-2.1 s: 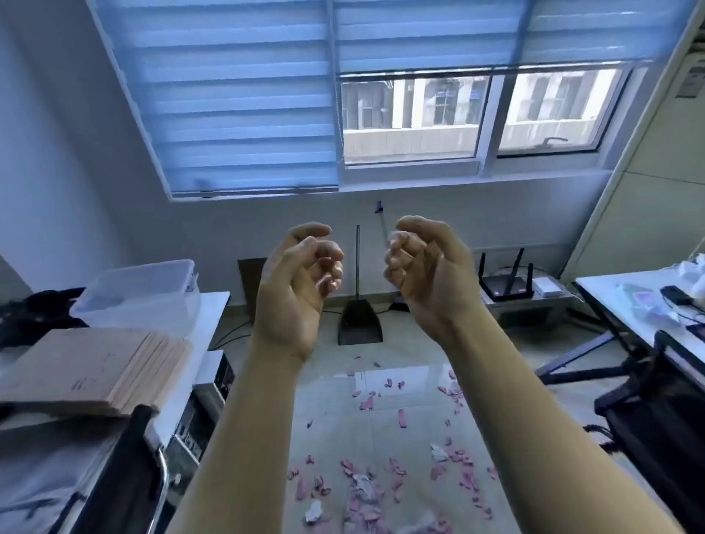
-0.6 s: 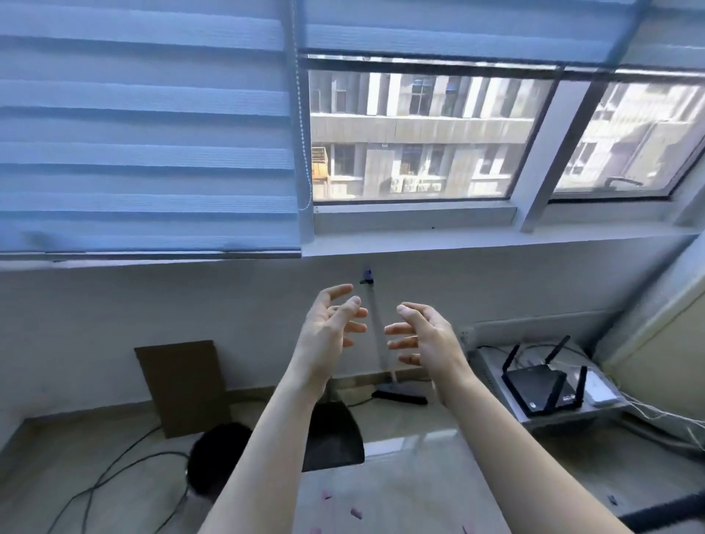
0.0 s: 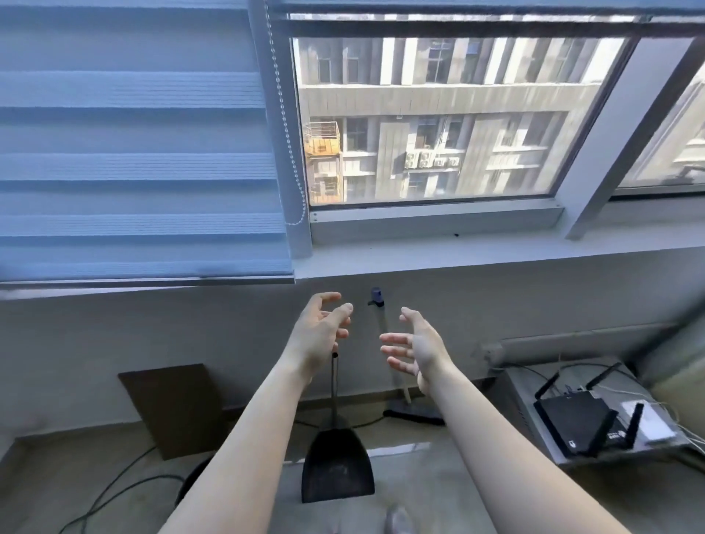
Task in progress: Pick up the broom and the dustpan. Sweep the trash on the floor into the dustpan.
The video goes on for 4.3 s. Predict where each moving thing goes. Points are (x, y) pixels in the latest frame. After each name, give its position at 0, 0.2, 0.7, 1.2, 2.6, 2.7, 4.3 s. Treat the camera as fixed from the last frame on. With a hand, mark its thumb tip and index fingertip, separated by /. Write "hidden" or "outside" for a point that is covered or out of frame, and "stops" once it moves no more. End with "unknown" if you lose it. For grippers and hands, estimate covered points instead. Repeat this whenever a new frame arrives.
long-handled metal dustpan: (336, 459) (336, 459) (336, 459) (344, 456) (338, 518) (338, 520) outside
broom with blue-tipped handle: (394, 369) (394, 369) (394, 369) (365, 327) (403, 492) (409, 508) outside
left hand: (347, 303)/(343, 294) (359, 282)/(349, 281) (360, 324)/(349, 335) (348, 366)/(347, 374) outside outside unknown
right hand: (404, 310)/(396, 319) (403, 290)/(396, 300) (393, 294)/(387, 300) (364, 304)/(360, 308) (394, 517)/(388, 505) outside/(397, 519) unknown

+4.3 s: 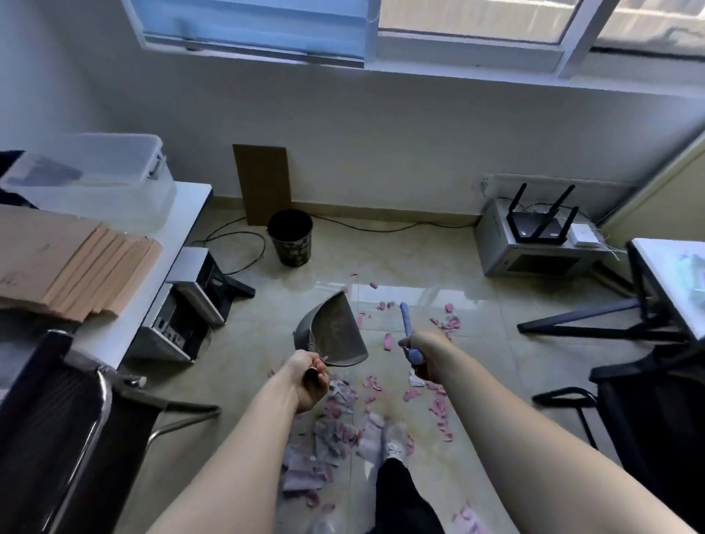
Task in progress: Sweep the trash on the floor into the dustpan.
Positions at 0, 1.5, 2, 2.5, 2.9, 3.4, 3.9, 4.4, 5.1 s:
long-handled metal dustpan: (331, 333) outside outside outside outside outside outside outside outside
broom with blue-tipped handle: (411, 344) outside outside outside outside outside outside outside outside
flat white tissue with pink scraps: (468, 520) (468, 520) (468, 520) (468, 520) (468, 520) (468, 520) outside outside outside
left hand: (320, 362)/(316, 363) outside outside outside outside outside outside outside outside
right hand: (409, 341)/(407, 334) outside outside outside outside outside outside outside outside

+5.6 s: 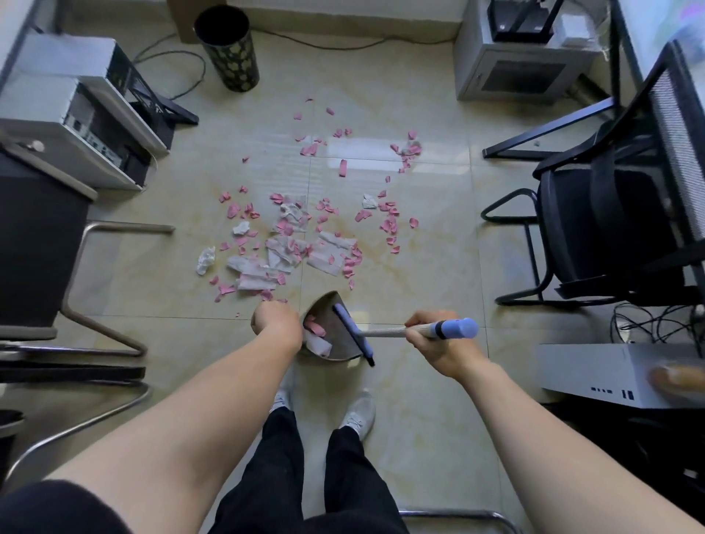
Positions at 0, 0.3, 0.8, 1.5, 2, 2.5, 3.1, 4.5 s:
long-handled metal dustpan: (329, 329) (315, 322) (275, 301) (176, 307) (138, 326) (102, 343) (99, 345) (61, 317)
broom with blue-tipped handle: (402, 331) (389, 319) (365, 306) (260, 295) (225, 309) (180, 323) (139, 350) (109, 293)
flat white tissue with pink scraps: (316, 340) (300, 332) (263, 317) (161, 324) (121, 344) (85, 361) (87, 362) (16, 333)
left hand: (279, 323)/(280, 318) (260, 321)/(262, 320) (214, 319)/(221, 316) (95, 326)/(103, 321) (43, 355)/(52, 342) (18, 360)/(33, 354) (14, 369)/(28, 360) outside
right hand: (413, 332)/(410, 339) (385, 313)/(399, 335) (364, 302)/(375, 318) (264, 284)/(275, 303) (232, 315)/(236, 317) (185, 334)/(192, 333) (144, 351)/(156, 358) (112, 297)/(126, 300)

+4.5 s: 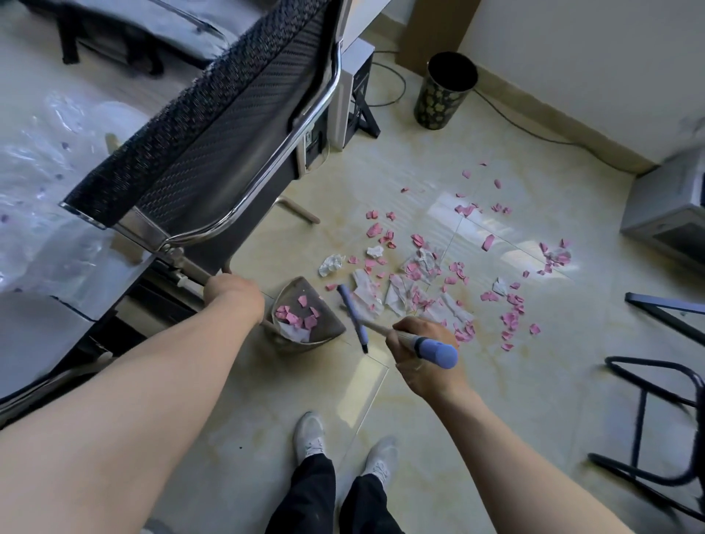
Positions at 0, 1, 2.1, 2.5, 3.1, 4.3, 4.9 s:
long-handled metal dustpan: (304, 315) (295, 297) (287, 292) (287, 304) (292, 306) (314, 303) (346, 308)
broom with blue-tipped handle: (389, 334) (360, 314) (355, 304) (359, 306) (327, 317) (373, 325) (400, 332)
flat white tissue with pink scraps: (293, 329) (275, 310) (275, 310) (275, 310) (275, 310) (306, 312) (346, 319)
crumpled white tissue: (331, 264) (304, 256) (288, 291) (292, 307) (292, 307) (322, 306) (355, 311)
left hand: (242, 310)/(236, 297) (242, 284)/(240, 279) (231, 278)/(224, 271) (234, 283)/(230, 278) (248, 280)/(246, 278) (260, 279)/(257, 276) (298, 275)/(296, 273)
right hand: (394, 341)/(401, 349) (367, 326)/(374, 329) (367, 320)/(374, 323) (363, 312)/(373, 319) (334, 333)/(340, 338) (373, 329)/(390, 342) (402, 349)/(408, 356)

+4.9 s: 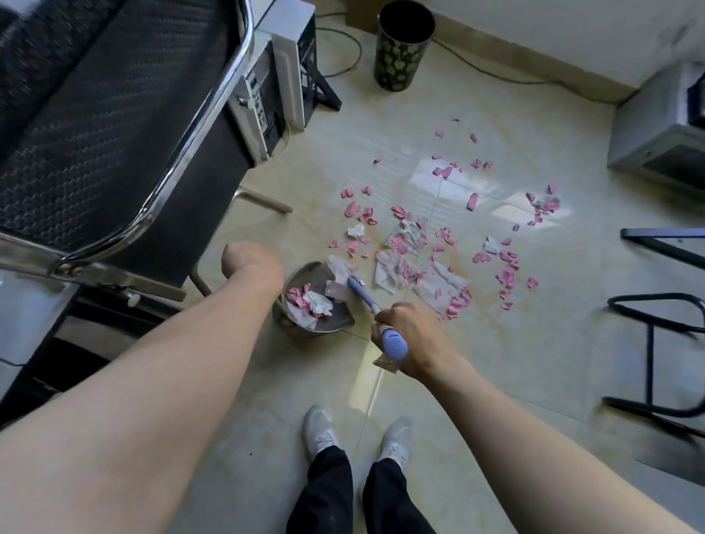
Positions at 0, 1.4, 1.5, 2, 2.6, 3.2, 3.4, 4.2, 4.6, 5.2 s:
long-handled metal dustpan: (315, 299) (363, 322) (370, 324) (380, 329) (375, 333) (368, 338) (363, 337) (368, 331) (368, 326) (355, 324)
broom with blue-tipped handle: (379, 315) (434, 332) (445, 338) (435, 370) (443, 363) (451, 371) (450, 378) (447, 349) (436, 362) (468, 359)
folded white tissue: (340, 279) (360, 324) (367, 328) (374, 337) (374, 337) (361, 347) (355, 347) (359, 338) (358, 332) (348, 334)
left hand: (252, 273)/(253, 271) (313, 296)/(313, 295) (324, 299)/(325, 299) (334, 304)/(332, 304) (322, 311)/(321, 311) (312, 344)/(308, 329) (309, 348)/(303, 333) (330, 306)/(327, 302) (329, 303)/(325, 294) (311, 354)/(313, 363)
right hand: (383, 333)/(391, 340) (440, 343)/(454, 357) (446, 351)/(465, 363) (443, 388)/(452, 397) (444, 386)/(452, 390) (459, 379)/(467, 400) (451, 383)/(447, 395) (453, 370)/(456, 375) (447, 369)/(444, 379) (488, 360)/(494, 378)

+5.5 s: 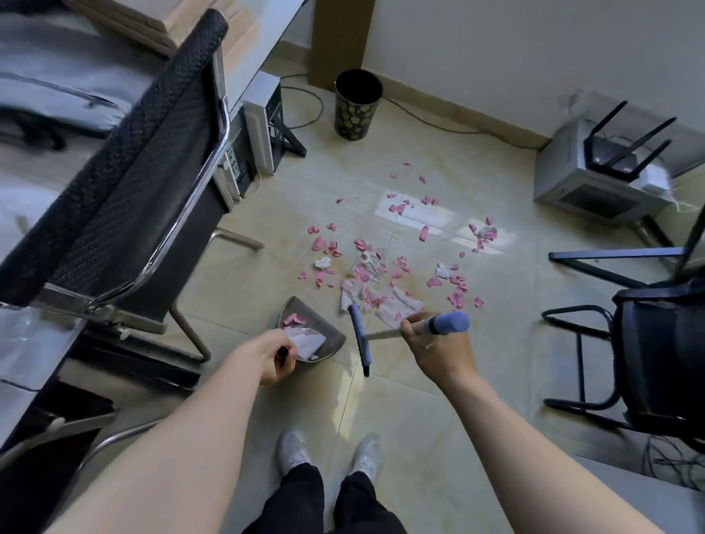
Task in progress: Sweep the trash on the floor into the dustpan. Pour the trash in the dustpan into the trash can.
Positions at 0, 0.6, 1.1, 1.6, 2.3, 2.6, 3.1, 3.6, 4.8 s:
long-handled metal dustpan: (308, 331) (378, 191) (448, 50) outside outside outside outside outside outside
broom with blue-tipped handle: (398, 333) (447, 217) (493, 116) (471, 46) outside outside outside outside outside
folded white tissue: (305, 341) (375, 198) (448, 50) outside outside outside outside outside outside
left hand: (292, 351)/(296, 351) (346, 231)/(350, 234) (405, 103)/(414, 103) (395, 27)/(401, 24) outside outside outside outside/(391, 3) outside
right hand: (412, 331)/(423, 344) (466, 184)/(463, 208) (517, 46)/(504, 95) (483, 11)/(484, 26) outside outside outside outside outside

